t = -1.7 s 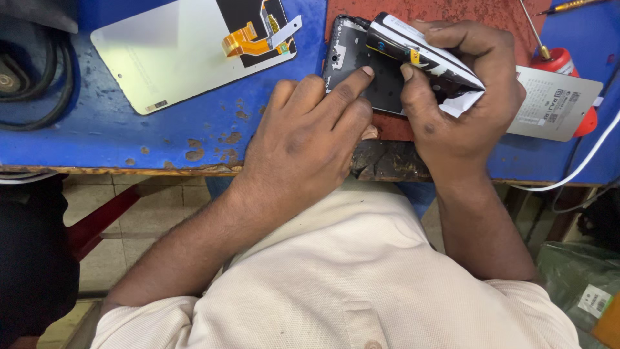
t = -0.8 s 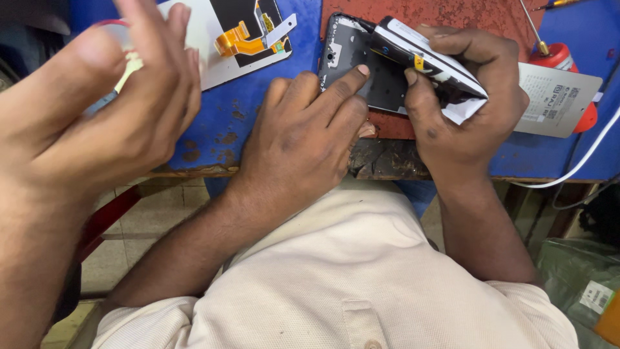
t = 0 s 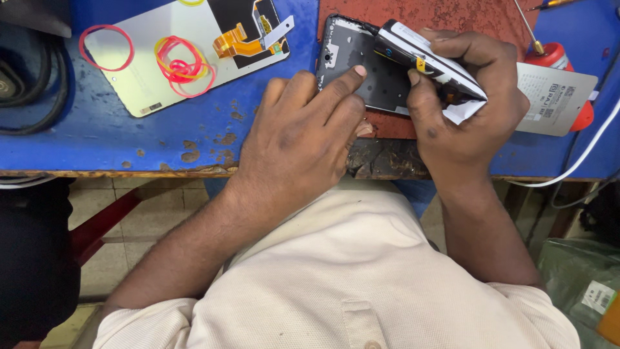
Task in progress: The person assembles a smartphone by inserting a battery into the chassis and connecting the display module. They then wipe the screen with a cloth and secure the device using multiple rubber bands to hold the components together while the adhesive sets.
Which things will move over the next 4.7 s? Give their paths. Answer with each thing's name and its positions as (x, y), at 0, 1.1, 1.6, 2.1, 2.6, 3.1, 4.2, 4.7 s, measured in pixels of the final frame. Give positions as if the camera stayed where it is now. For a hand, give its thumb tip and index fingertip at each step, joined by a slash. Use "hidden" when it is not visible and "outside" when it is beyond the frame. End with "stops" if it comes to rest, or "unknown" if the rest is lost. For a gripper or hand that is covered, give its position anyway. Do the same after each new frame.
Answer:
black glue tube: (428, 66) (470, 84) (494, 92) (515, 96) (412, 49) (412, 52) (405, 73) (400, 83)
left hand: (367, 132)/(357, 106) (347, 125)/(347, 106) (345, 123)/(345, 103) (345, 123)/(344, 103) (326, 116)/(319, 105) (336, 132)/(323, 117) stops
right hand: (422, 74)/(444, 53) (461, 88)/(488, 74) (486, 98)/(511, 86) (504, 96)/(536, 84) (399, 60)/(431, 40) (398, 65)/(429, 43) (394, 82)/(420, 62) (391, 88)/(414, 69)

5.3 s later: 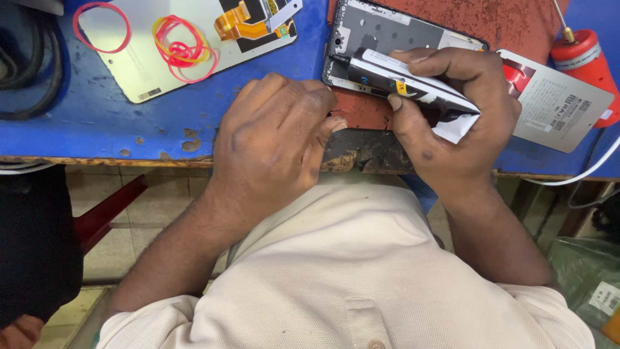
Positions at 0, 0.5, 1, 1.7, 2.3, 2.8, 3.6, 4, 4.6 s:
black glue tube: (411, 89) (409, 94) (415, 95) (411, 99) (415, 104) (415, 104) (433, 101) (446, 103) (474, 110)
black glue cap with pin: hidden (286, 86) (276, 76) (271, 69) (276, 72) (318, 92) (320, 87) (313, 85) (307, 84)
left hand: (341, 122)/(328, 106) (306, 85)/(286, 83) (301, 76)/(281, 67) (279, 67)/(271, 61) (290, 73)/(279, 63) (324, 96)/(318, 85) (326, 91)/(324, 83) (318, 87)/(320, 77) (314, 87)/(316, 77)
right hand: (399, 91)/(423, 72) (399, 93)/(423, 77) (403, 93)/(430, 77) (397, 98)/(424, 80) (400, 107)/(429, 85) (400, 108)/(428, 83) (423, 103)/(447, 75) (444, 103)/(461, 80) (471, 114)/(489, 88)

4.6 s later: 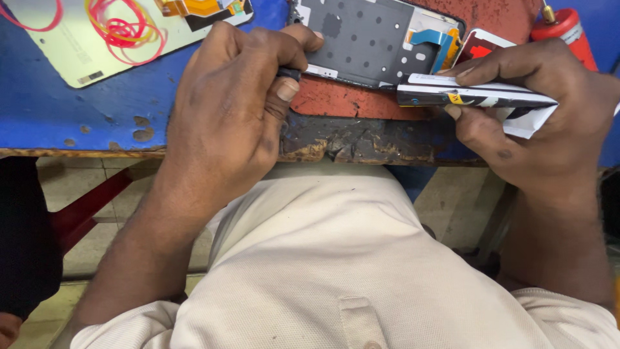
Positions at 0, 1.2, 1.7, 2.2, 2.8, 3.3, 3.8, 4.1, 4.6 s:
black glue tube: (469, 97) (596, 84) outside outside (524, 65) (519, 69) (520, 66) (533, 57) (530, 56)
new display panel with yellow logo: (489, 45) (489, 45) (489, 45) (566, 45) (370, 14) (370, 9) (363, 7) (360, 6) (348, 9)
left hand: (298, 76)/(298, 65) (264, 27)/(257, 26) (365, 15)/outside (447, 85)/(476, 11) (365, 63)/outside (381, 71)/(371, 8) (382, 81)/(369, 20) (370, 86)/(360, 28) (360, 95)/(352, 29)
right hand: (467, 101)/(484, 73) (573, 100)/(581, 68) (609, 113)/outside (612, 130)/outside (522, 74)/outside (521, 74)/outside (525, 75)/outside (526, 74)/outside (526, 71)/outside

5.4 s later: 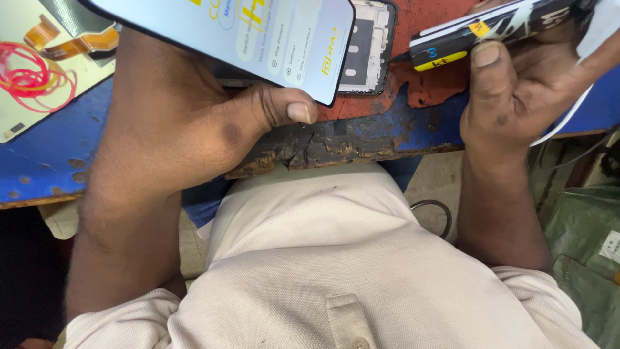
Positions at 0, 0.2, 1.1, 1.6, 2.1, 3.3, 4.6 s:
black glue tube: (502, 26) (504, 23) (503, 13) (497, 7) (490, 4) (456, 6) (447, 4)
left hand: (313, 120)/(286, 50) (311, 116)/(286, 48) (312, 120)/(279, 39) (310, 124)/(279, 34) (313, 124)/(282, 41) (321, 123)/(295, 51) (320, 127)/(297, 53)
right hand: (499, 44)/outside (500, 43)/outside (500, 37)/outside (500, 32)/outside (499, 29)/outside (500, 22)/outside (490, 24)/outside

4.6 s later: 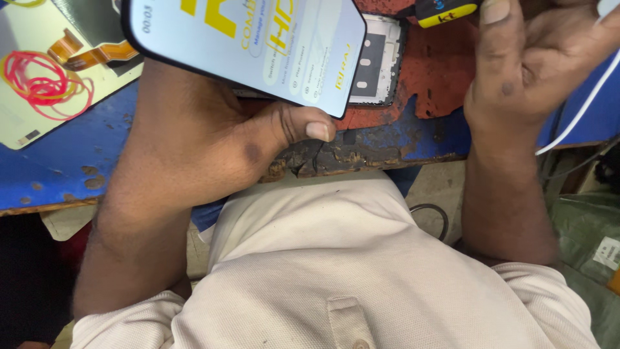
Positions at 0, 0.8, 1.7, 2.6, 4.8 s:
black glue tube: (450, 11) (479, 16) (514, 20) hidden hidden
new display panel with yellow logo: (254, 44) (251, 40) (254, 41) (318, 36) (329, 32)
left hand: (328, 131)/(307, 59) (324, 126)/(295, 46) (328, 125)/(301, 56) (343, 102)/(321, 10) (231, 59)/(201, 7)
right hand: (493, 31)/outside (490, 41)/outside (497, 57)/(568, 1) (415, 74)/(447, 4) (359, 83)/outside

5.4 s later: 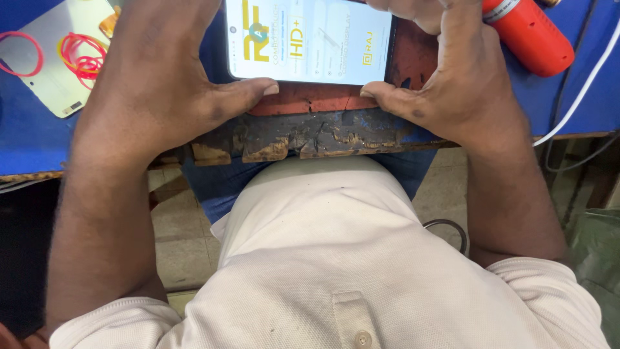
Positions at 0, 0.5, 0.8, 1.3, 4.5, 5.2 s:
new display panel with yellow logo: (310, 41) (308, 44) (310, 48) (314, 55) (247, 123) (277, 147)
black phone chassis: (310, 82) (310, 87) (311, 91) (312, 96) (246, 123) (276, 148)
small white cloth: hidden hidden hidden hidden outside (186, 77)
left hand: (265, 90)/outside (266, 87)/outside (273, 94)/outside (269, 78)/outside (245, 119)/(227, 63) (277, 134)/(270, 87)
right hand: (365, 87)/outside (364, 93)/(385, 7) (366, 102)/(357, 53) (360, 82)/(370, 29) outside (240, 93)/(215, 88)

